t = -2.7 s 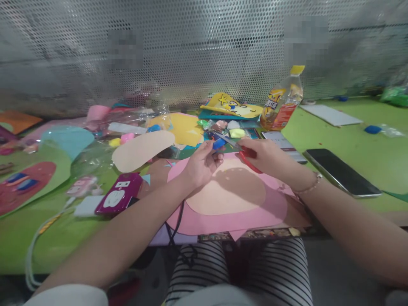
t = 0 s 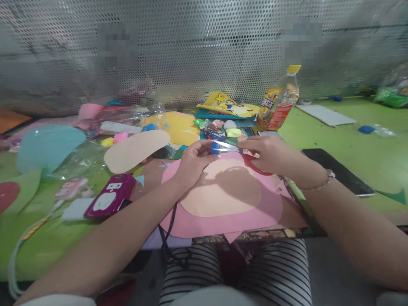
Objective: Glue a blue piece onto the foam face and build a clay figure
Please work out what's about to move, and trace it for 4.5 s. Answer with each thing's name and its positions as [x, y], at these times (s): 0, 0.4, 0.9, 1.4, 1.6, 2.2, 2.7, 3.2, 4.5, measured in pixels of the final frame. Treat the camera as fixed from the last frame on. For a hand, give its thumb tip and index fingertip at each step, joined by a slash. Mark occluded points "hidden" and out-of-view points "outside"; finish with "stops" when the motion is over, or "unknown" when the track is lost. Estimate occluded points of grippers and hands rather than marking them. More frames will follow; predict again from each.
right hand: [248, 155]/[238, 154] [248, 156]/[244, 160] [246, 156]/[236, 152] [247, 154]/[233, 149] [247, 153]/[234, 148] [247, 152]/[237, 150] [246, 155]/[235, 149] [246, 155]/[237, 153] [249, 152]/[240, 151]

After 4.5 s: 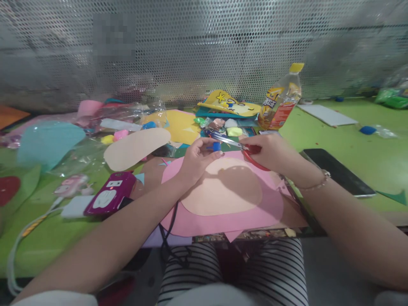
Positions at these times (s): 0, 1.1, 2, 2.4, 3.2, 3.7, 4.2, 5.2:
red-handled scissors: [241, 147] [228, 153] [233, 165] [233, 165] [233, 165] [231, 161] [240, 155] [228, 153]
small blue clay piece: [216, 146] [215, 147] [227, 157] [227, 156] [224, 155] [203, 142] [212, 150] [210, 142]
left hand: [224, 154]/[217, 144] [221, 154]/[215, 145] [232, 166]/[230, 155] [231, 166]/[230, 152] [230, 163]/[227, 150] [210, 146]/[206, 138] [218, 156]/[215, 147] [217, 147]/[210, 137]
right hand: [250, 151]/[241, 150] [240, 161]/[240, 149] [230, 156]/[238, 164] [244, 135]/[250, 148] [228, 154]/[238, 163] [237, 163]/[240, 163] [245, 158]/[247, 151] [231, 159]/[235, 155]

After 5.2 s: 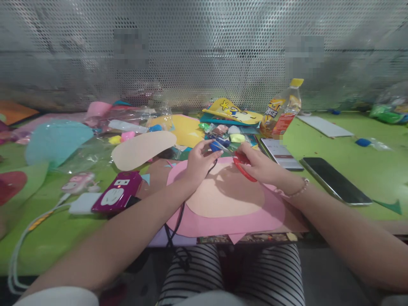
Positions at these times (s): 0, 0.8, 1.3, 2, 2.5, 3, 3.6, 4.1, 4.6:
red-handled scissors: [234, 157] [240, 154] [242, 154] [245, 157] [243, 155] [245, 156] [248, 158] [245, 155] [244, 156]
small blue clay piece: [215, 146] [222, 152] [225, 152] [225, 152] [225, 152] [227, 153] [226, 153] [228, 155] [224, 154]
left hand: [222, 152]/[216, 142] [225, 152]/[226, 152] [226, 157]/[228, 149] unknown
right hand: [235, 163]/[239, 160] [243, 164]/[242, 154] [245, 167]/[245, 158] [248, 164]/[251, 160] [246, 164]/[247, 156] [247, 167]/[251, 160] [254, 166]/[257, 161] [250, 163]/[253, 159] [247, 165]/[247, 157]

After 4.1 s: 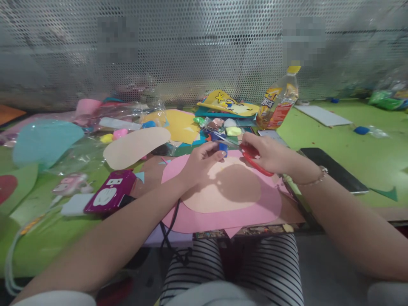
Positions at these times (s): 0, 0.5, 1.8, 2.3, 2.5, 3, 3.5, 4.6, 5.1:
small blue clay piece: [222, 149] [218, 149] [219, 151] [220, 152] [221, 153] [222, 146] [221, 145] [215, 144] [213, 145]
left hand: [227, 152]/[224, 156] [212, 142]/[216, 158] [218, 141]/[222, 146] [219, 141]/[224, 148] [220, 143]/[226, 151] [222, 148]/[224, 139] [223, 152]/[219, 141] [222, 150]/[210, 142] [222, 151]/[217, 142]
right hand: [245, 156]/[248, 152] [243, 158]/[242, 150] [247, 147]/[245, 144] [246, 144]/[249, 143] [249, 143]/[251, 143] [249, 150]/[248, 140] [247, 154]/[244, 144] [238, 159]/[239, 151] [237, 159]/[239, 153]

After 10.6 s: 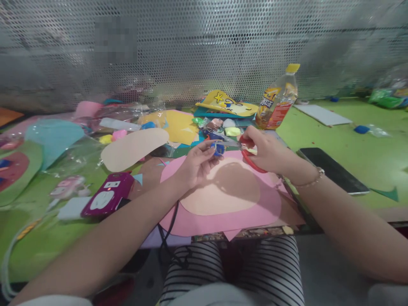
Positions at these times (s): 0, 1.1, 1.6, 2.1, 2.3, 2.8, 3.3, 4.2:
red-handled scissors: [239, 147] [231, 148] [235, 146] [230, 153] [229, 152] [231, 152] [232, 149] [229, 154]
small blue clay piece: [219, 149] [211, 144] [213, 143] [210, 144] [210, 145] stops
left hand: [217, 149]/[216, 143] [210, 137]/[212, 143] [214, 146]/[211, 138] [217, 149]/[209, 140] [218, 151]/[209, 144] [218, 152]/[210, 144] [215, 150]/[206, 141] [217, 152]/[205, 144]
right hand: [245, 153]/[242, 145] [236, 156]/[238, 153] [240, 154]/[242, 149] [235, 159]/[237, 155] [236, 158]/[237, 154] [241, 156]/[237, 151] [239, 157]/[237, 151] [236, 160]/[235, 157]

